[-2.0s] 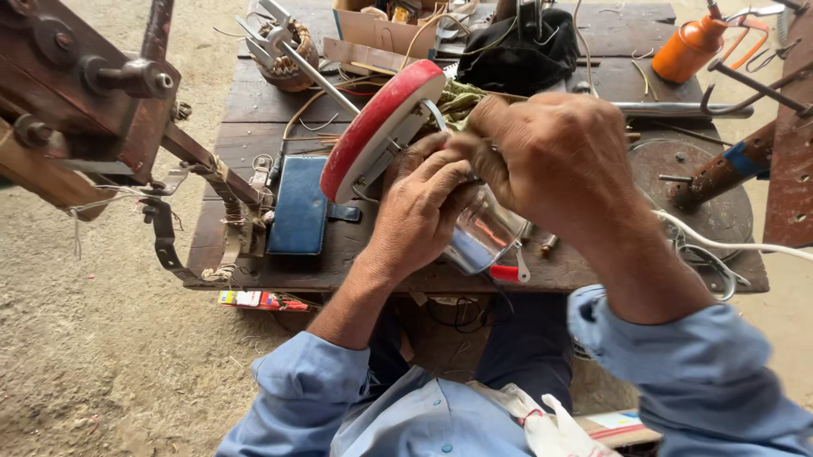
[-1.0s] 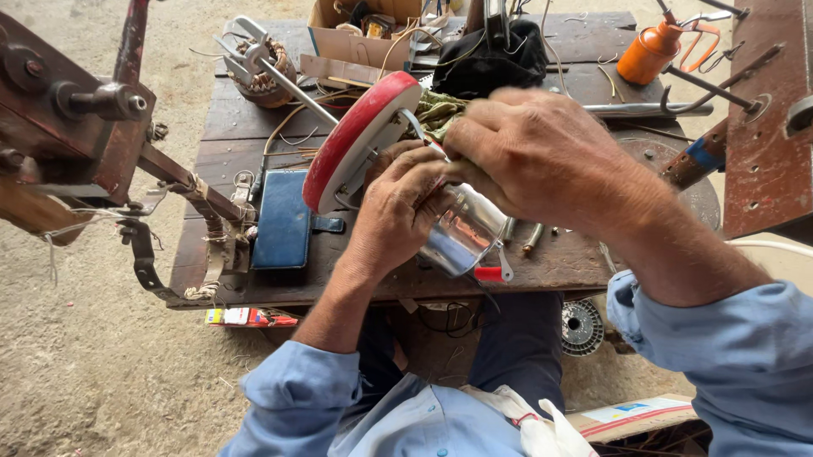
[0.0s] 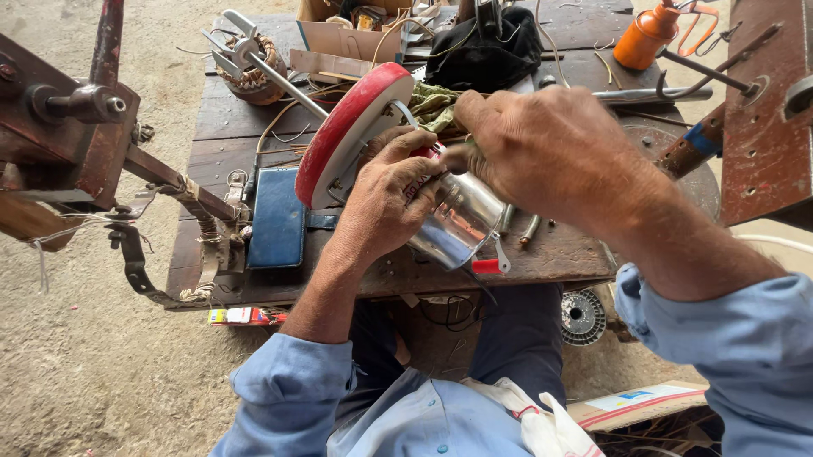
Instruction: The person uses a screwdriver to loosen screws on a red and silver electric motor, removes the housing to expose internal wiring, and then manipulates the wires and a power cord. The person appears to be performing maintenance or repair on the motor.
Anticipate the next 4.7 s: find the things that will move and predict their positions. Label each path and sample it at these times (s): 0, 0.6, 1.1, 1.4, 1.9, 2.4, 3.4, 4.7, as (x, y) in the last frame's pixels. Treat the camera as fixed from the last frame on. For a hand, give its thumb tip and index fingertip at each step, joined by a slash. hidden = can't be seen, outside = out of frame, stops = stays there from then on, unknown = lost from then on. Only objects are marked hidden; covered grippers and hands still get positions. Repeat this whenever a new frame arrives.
red motor with round lid and beater shaft: (368, 147) (368, 148) (389, 176) (386, 181) (386, 181) (386, 181) (389, 170) (392, 155)
silver cylindrical motor housing: (457, 223) (458, 233) (486, 252) (454, 231) (454, 231) (454, 231) (450, 227) (449, 233)
short green screwdriver with black collar: (462, 146) (453, 168) (551, 175) (567, 207) (507, 248) (533, 257) (496, 217) (477, 183)
left hand: (439, 189)/(445, 168) (436, 192)/(440, 174) (487, 231)/(496, 217) (575, 262)/(570, 258) (502, 262)/(513, 246) (426, 270)/(423, 269) (368, 165)/(359, 166) (468, 203)/(438, 161)
right hand: (465, 160)/(471, 130) (454, 189)/(439, 146) (539, 184)/(582, 164) (567, 222)/(595, 198) (502, 259)/(524, 236) (538, 258)/(555, 244) (519, 197)/(496, 202) (521, 160)/(494, 178)

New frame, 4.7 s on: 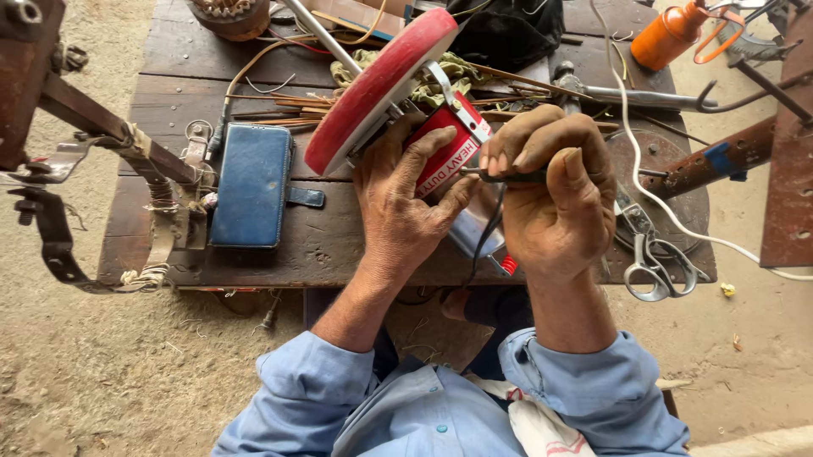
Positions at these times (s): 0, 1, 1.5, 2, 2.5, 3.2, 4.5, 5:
red motor with round lid and beater shaft: (419, 129) (411, 110) (406, 113) (396, 111) stops
silver cylindrical motor housing: (475, 231) (459, 216) (470, 223) (472, 227) (470, 228) (468, 228) (466, 220) (472, 220)
short green screwdriver with black collar: (511, 174) (486, 165) (517, 161) (507, 147) (497, 133) (502, 153) (485, 143) (518, 141)
left hand: (476, 187)/(451, 136) (479, 181)/(464, 157) (473, 187)/(459, 137) (465, 171)/(465, 134) (459, 164)/(462, 150) (450, 168)/(459, 145) (455, 170)/(450, 142) (446, 177)/(451, 151)
right hand: (572, 155)/(529, 169) (527, 138)/(503, 151) (533, 128)/(503, 156) (488, 130)/(474, 136) (489, 129)/(473, 120) (529, 122)/(471, 123) (512, 117)/(466, 122) (562, 91)/(473, 135)

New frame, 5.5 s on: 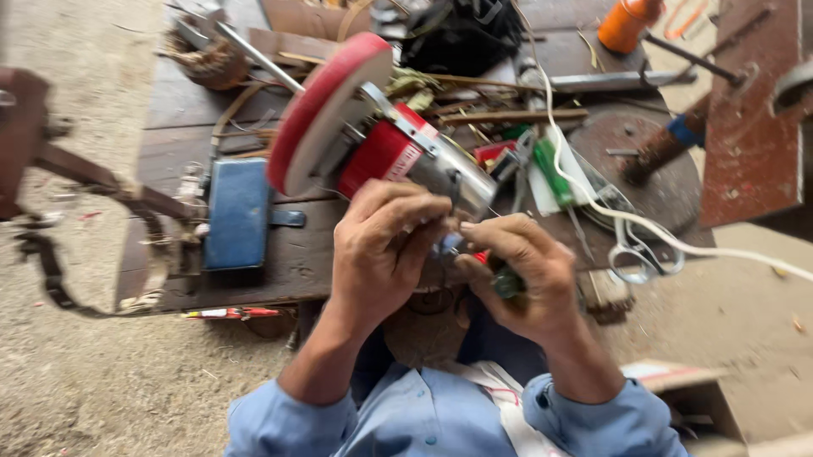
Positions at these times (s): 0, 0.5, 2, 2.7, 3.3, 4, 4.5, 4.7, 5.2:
red motor with round lid and beater shaft: (363, 140) (363, 140) (365, 153) (351, 153) (361, 183) (389, 191) stops
silver cylindrical motor housing: (451, 182) (451, 182) (438, 204) (478, 222) (477, 232) (465, 266) (448, 290) (444, 290) (451, 289)
short green screwdriver with black collar: (506, 279) (521, 315) (529, 219) stops
left hand: (443, 219)/(440, 202) (479, 287)/(482, 292) (365, 99)/(336, 40) (328, 107)/(309, 55) (340, 158)/(309, 114) (453, 331)/(438, 312) (447, 373)/(424, 329) (459, 367)/(419, 302) (455, 371)/(386, 266)
right hand: (459, 261)/(471, 234) (483, 297)/(488, 279) (447, 281)/(492, 223) (522, 280)/(549, 202) (538, 260)/(548, 199) (542, 345)/(536, 272) (511, 335)/(522, 261) (557, 290)/(567, 241) (554, 229)/(563, 213)

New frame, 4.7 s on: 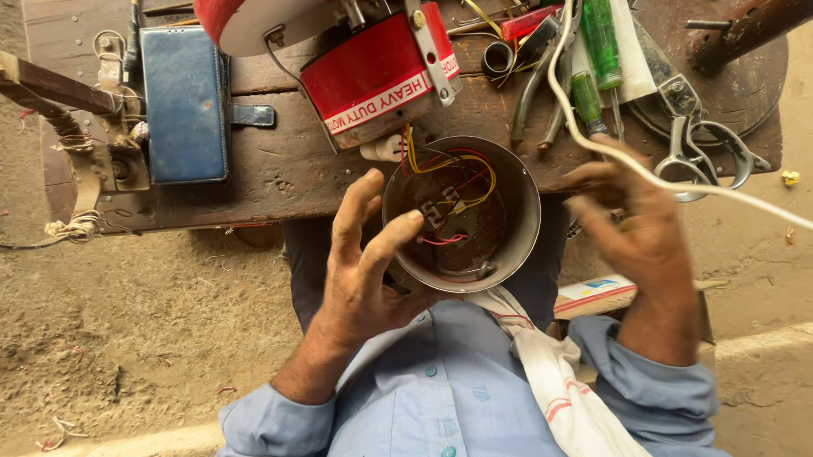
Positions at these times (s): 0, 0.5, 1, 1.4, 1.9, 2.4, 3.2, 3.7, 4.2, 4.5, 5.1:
long green-handled screwdriver: (603, 56) (603, 56) (586, 26) (591, 15) (738, 27) (732, 407) (535, 192) (476, 215) (440, 222) (453, 262) (422, 252)
left hand: (459, 287)/(416, 218) (453, 288)/(375, 171) (464, 294)/(378, 172) (467, 291)/(383, 168) (466, 285)/(391, 168) (475, 291)/(408, 171) (480, 289)/(406, 169) (483, 288)/(412, 172) (482, 288)/(412, 169) (478, 288)/(412, 168) (485, 285)/(410, 164)
right hand: (575, 200)/(598, 140) (583, 125)/(598, 103) (589, 41)/(602, 7) (603, 31)/(611, 2) (697, 73)/(763, 2) outside (656, 165)/(609, 149) (590, 183)/(558, 174) (546, 201)/(525, 192) (548, 212)/(502, 231) (481, 253)/(477, 186)

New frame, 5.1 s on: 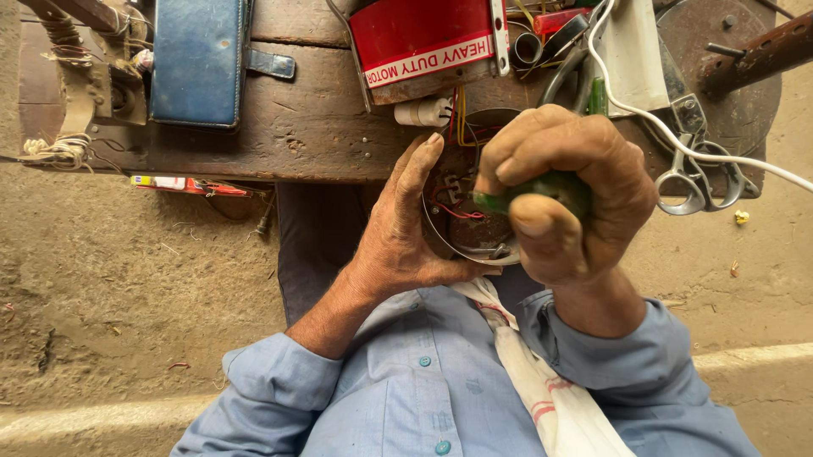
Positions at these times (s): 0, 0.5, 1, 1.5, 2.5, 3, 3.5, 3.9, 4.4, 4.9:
silver cylindrical motor housing: (470, 193) (480, 206) (493, 185) (484, 185) (496, 182) (513, 183) stops
long green-handled screwdriver: (533, 197) (532, 172) (526, 182) (507, 200) (578, 203) (596, 190) (575, 175) (574, 168) (583, 156) (584, 155)
left hand: (486, 276)/(435, 141) (483, 274)/(435, 139) (485, 274)/(437, 138) (486, 275)/(435, 138) (487, 274)/(439, 137) (487, 271)/(455, 151) stops
right hand: (538, 226)/(518, 166) (470, 191)/(535, 121) (545, 186)/(557, 127) (523, 230)/(515, 182) (565, 214)/(600, 189) (573, 200)/(606, 170) (542, 169)/(581, 148) (550, 161)/(591, 137) (558, 144)/(607, 120) (557, 165)/(612, 128)

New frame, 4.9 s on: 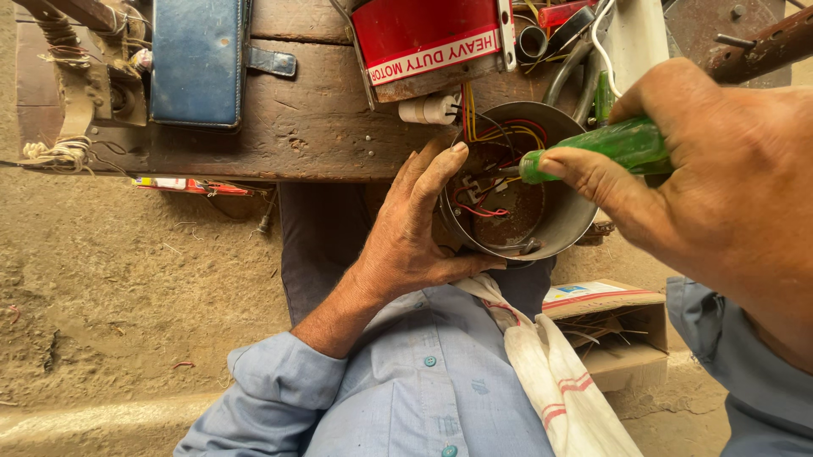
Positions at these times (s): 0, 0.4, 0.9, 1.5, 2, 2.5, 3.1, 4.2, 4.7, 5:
silver cylindrical motor housing: (518, 182) (512, 191) (514, 186) (501, 206) (510, 193) (516, 186) stops
long green-handled screwdriver: (591, 152) (550, 164) (534, 151) (495, 168) (528, 144) (529, 132) (541, 145) (601, 70) hidden hidden
right hand: (563, 163)/(619, 124) (513, 181)/(535, 125) (543, 130)/(553, 116) (475, 172)/(490, 120) (526, 192)/(548, 106) (533, 179)/(554, 108) (530, 195)/(539, 117) (573, 62)/(592, 48) (623, 45)/(612, 18) (604, 57)/(621, 48)

